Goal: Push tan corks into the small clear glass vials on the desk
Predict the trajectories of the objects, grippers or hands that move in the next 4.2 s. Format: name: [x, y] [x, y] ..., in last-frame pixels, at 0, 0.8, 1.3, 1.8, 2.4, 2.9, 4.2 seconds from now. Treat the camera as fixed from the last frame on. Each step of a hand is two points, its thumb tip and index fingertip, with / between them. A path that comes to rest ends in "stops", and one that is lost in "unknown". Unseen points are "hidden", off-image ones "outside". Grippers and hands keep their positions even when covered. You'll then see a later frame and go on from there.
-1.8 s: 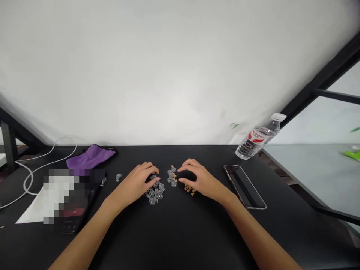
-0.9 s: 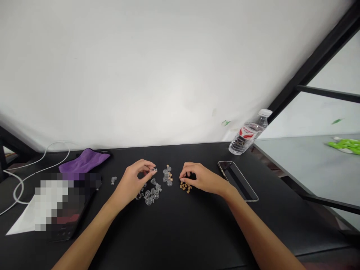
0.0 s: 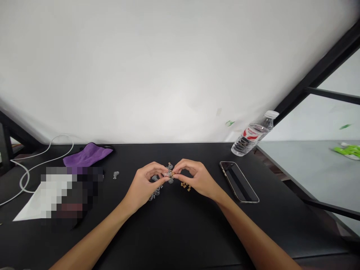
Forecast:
small clear glass vial: [169, 175] [169, 178] [170, 176] [169, 173] [175, 170] [175, 171] hidden
small clear glass vial: hidden hidden hidden hidden [137, 170] [143, 169] [170, 179]
tan cork: hidden hidden hidden hidden hidden [187, 178] [172, 179]
left hand: [170, 177]/[168, 173] [171, 179]/[170, 179] [170, 178]/[170, 180] [171, 176]/[172, 169] [130, 171]/[144, 167] [144, 169]/[147, 168] [172, 182]/[173, 183]
right hand: [174, 176]/[174, 174] [173, 177]/[173, 173] [172, 176]/[173, 172] [174, 172]/[173, 172] [179, 172]/[181, 172] [188, 177]/[189, 178] [173, 177]/[170, 170]

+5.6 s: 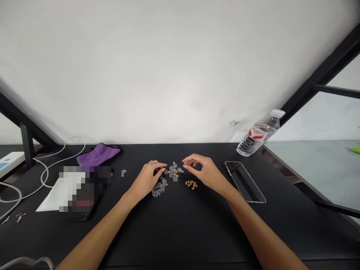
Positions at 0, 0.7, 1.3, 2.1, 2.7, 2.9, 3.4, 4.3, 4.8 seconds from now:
small clear glass vial: hidden [161, 176] [172, 170] [175, 175] [176, 174] [176, 174] [180, 170] hidden hidden
tan cork: hidden [187, 182] [183, 170] [178, 174] [179, 174] [178, 173] [184, 169] hidden hidden
small clear glass vial: hidden hidden hidden hidden hidden hidden hidden [164, 177] [167, 170]
left hand: [164, 168]/[168, 166] [161, 176]/[162, 177] [172, 171]/[173, 170] [177, 176]/[178, 174] [175, 175]/[179, 175] [174, 174]/[178, 174] [170, 173]/[172, 172] [163, 178]/[167, 178] [167, 170]/[168, 168]
right hand: [185, 165]/[183, 163] [187, 181]/[188, 182] [185, 171]/[183, 170] [181, 173]/[179, 171] [180, 173]/[179, 173] [179, 173]/[178, 173] [184, 168]/[184, 169] [189, 173]/[190, 173] [186, 171]/[186, 171]

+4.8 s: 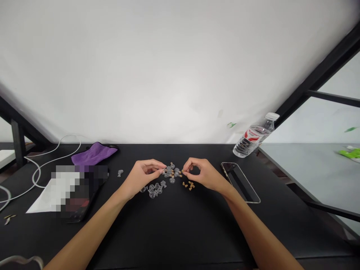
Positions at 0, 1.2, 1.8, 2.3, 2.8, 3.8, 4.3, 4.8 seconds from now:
small clear glass vial: [165, 170] [171, 175] [171, 174] [169, 170] hidden hidden hidden hidden
tan cork: [182, 172] [173, 175] [173, 172] [172, 170] hidden hidden hidden hidden
small clear glass vial: hidden hidden hidden hidden hidden [166, 181] [170, 174] [170, 175]
tan cork: hidden hidden hidden hidden hidden [182, 182] [178, 172] [174, 174]
left hand: [165, 171]/[166, 169] [172, 177]/[168, 175] [171, 176]/[172, 176] [169, 173]/[169, 172] [163, 176]/[164, 175] [167, 184]/[167, 183] [171, 176]/[169, 175] [171, 176]/[169, 173]
right hand: [184, 172]/[183, 171] [173, 176]/[175, 176] [173, 170]/[174, 175] [172, 170]/[170, 167] [182, 161]/[181, 158] [184, 184]/[182, 184] [181, 172]/[177, 171] [177, 177]/[176, 173]

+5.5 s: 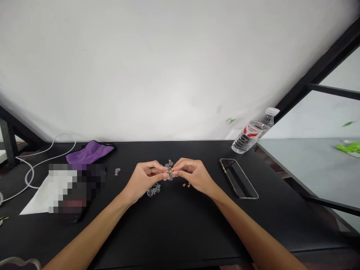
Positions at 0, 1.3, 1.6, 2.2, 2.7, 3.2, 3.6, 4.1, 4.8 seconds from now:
small clear glass vial: hidden hidden [157, 182] [163, 176] [169, 176] [170, 177] [170, 174] [169, 169] [175, 172]
tan cork: hidden [187, 178] [186, 179] [175, 176] [172, 176] [173, 176] [172, 174] [171, 169] [177, 172]
left hand: [170, 175]/[167, 173] [160, 180]/[157, 181] [158, 183]/[157, 183] [161, 178]/[163, 176] [169, 178]/[168, 174] [171, 177]/[170, 175] [171, 175]/[170, 173] [169, 171]/[167, 169] [167, 175]/[167, 168]
right hand: [173, 174]/[174, 174] [187, 178]/[192, 179] [185, 179]/[189, 180] [175, 178]/[176, 173] [172, 178]/[176, 175] [173, 176]/[175, 177] [171, 177]/[173, 171] [171, 174]/[172, 169] [176, 173]/[178, 175]

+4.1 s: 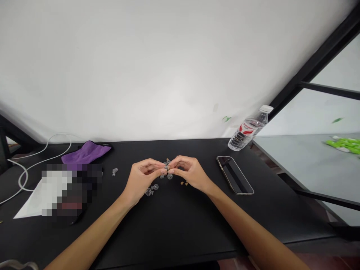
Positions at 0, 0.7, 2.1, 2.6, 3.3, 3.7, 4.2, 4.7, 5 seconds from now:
small clear glass vial: [166, 167] [173, 171] hidden hidden hidden hidden hidden hidden hidden
tan cork: hidden hidden [179, 171] [171, 172] [170, 171] [170, 171] [170, 170] hidden hidden
left hand: [167, 170]/[164, 168] [165, 174]/[165, 167] [165, 173]/[161, 170] [169, 174]/[166, 168] [169, 174]/[167, 170] [168, 175]/[167, 170] [168, 174]/[168, 171] [166, 182]/[169, 178] [166, 184]/[167, 183]
right hand: [168, 173]/[170, 168] [174, 172]/[176, 174] [181, 172]/[182, 172] [172, 174]/[172, 172] [173, 171]/[170, 171] [173, 171]/[169, 170] [171, 169]/[170, 171] [176, 163]/[173, 163] [186, 171]/[189, 175]

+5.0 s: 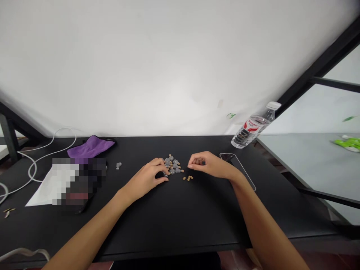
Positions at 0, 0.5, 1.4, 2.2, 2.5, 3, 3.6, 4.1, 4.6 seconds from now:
small clear glass vial: hidden [153, 184] [170, 168] [169, 168] [169, 167] [169, 166] [168, 166] hidden hidden
tan cork: hidden [190, 173] [174, 167] [172, 166] [172, 167] [171, 165] [171, 165] hidden hidden
left hand: [169, 179]/[169, 177] [156, 192]/[153, 183] [173, 172]/[170, 165] [172, 172]/[167, 167] [173, 173]/[168, 168] [172, 171]/[168, 168] [171, 169]/[168, 168] [157, 161]/[158, 159] [157, 162]/[156, 160]
right hand: [189, 166]/[192, 170] [190, 174]/[191, 174] [175, 169]/[173, 167] [174, 166]/[172, 167] [174, 166]/[171, 167] [173, 164]/[171, 166] [172, 164]/[170, 165] [181, 154]/[177, 153] [183, 155]/[180, 156]

